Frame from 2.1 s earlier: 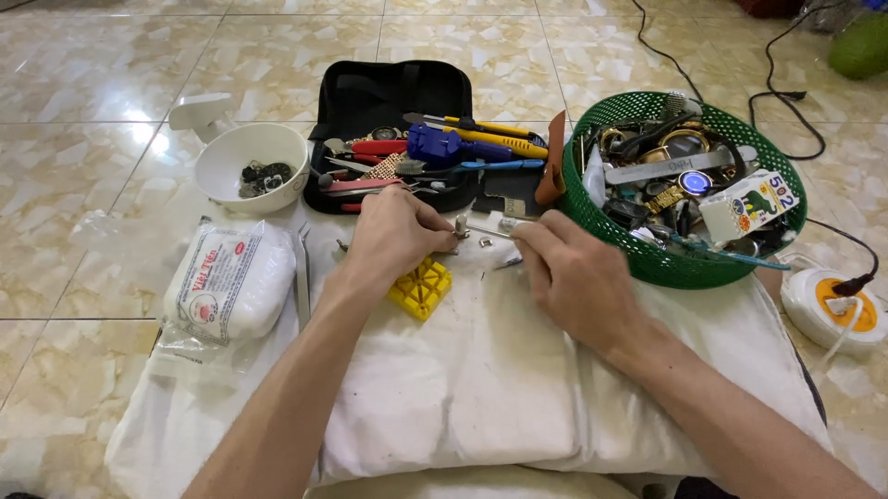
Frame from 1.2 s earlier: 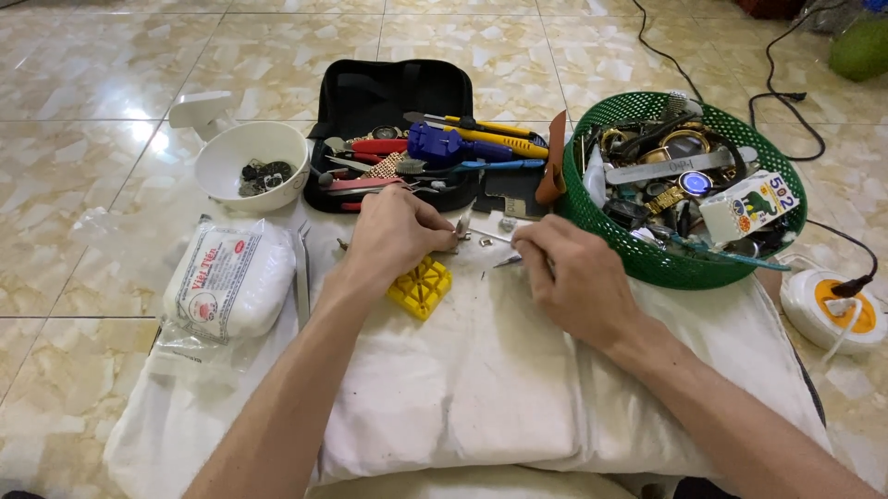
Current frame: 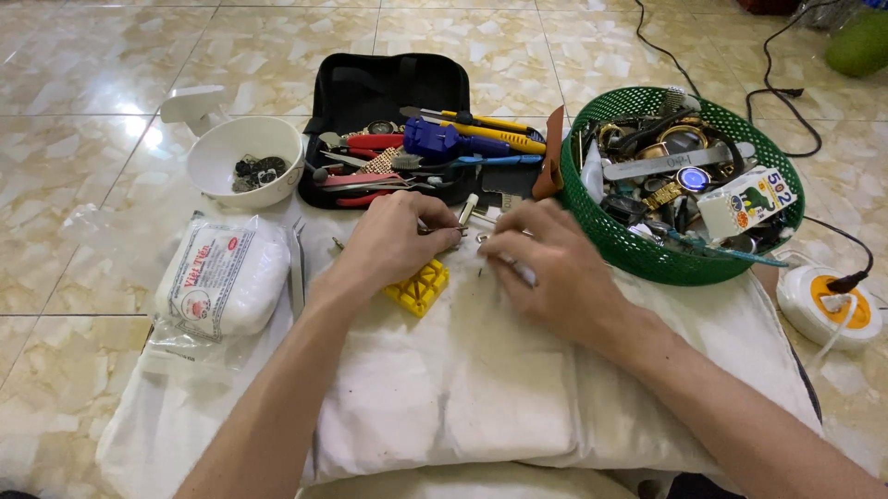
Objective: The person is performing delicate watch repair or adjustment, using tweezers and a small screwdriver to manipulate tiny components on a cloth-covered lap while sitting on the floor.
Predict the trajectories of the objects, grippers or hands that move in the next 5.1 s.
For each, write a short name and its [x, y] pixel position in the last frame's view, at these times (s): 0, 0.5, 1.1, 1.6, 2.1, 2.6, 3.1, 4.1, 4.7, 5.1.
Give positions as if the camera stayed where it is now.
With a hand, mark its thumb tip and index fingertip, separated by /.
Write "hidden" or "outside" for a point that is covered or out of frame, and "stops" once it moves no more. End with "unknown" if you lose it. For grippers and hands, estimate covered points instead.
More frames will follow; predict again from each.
tiny metal pin: [479, 272] [484, 247] [490, 221] [470, 220] [464, 223] hidden hidden hidden hidden hidden
right hand: [491, 262]/[484, 254] [478, 271]/[480, 272] [512, 225]/[494, 221] [490, 223]/[472, 215] [483, 231]/[467, 220] [484, 236]/[466, 228] [486, 240]/[466, 227] [486, 243]/[466, 229] [479, 244]/[469, 229] [498, 234]/[487, 218]

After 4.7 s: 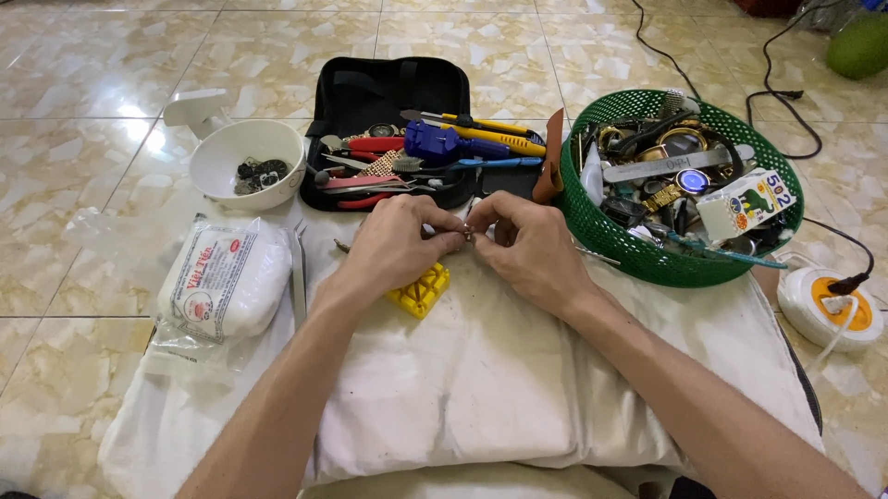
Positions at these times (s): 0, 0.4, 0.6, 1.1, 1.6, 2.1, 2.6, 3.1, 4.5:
small watchmaker's hammer: [475, 204] [475, 204] [496, 219] [499, 207] [500, 227] [502, 218] [501, 236] [499, 225] [500, 222]
right hand: [479, 244]/[469, 229] [498, 233]/[487, 218] [518, 218]/[516, 209] [522, 211]/[513, 207] [516, 233]/[513, 229] [522, 222]/[513, 221] [520, 238]/[517, 233] [518, 229]/[512, 228] [517, 225]/[512, 222]

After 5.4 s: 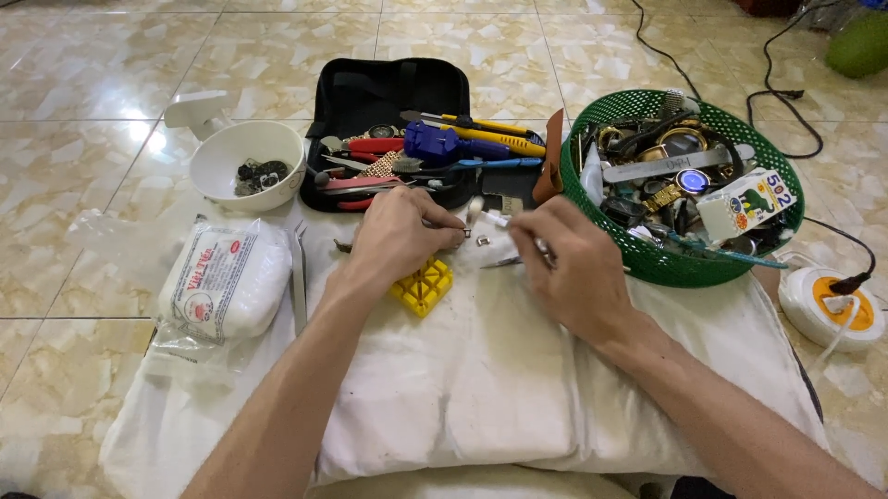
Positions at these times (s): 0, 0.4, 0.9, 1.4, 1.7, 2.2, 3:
small watchmaker's hammer: [499, 220] [505, 212] [502, 214] [504, 214] [498, 226] [503, 216] [509, 205]
right hand: [513, 229]/[509, 228] [519, 218]/[515, 216] [515, 220]/[510, 216] [517, 222]/[514, 218] [511, 231]/[506, 228] [514, 229]/[513, 226] [527, 213]/[521, 209]

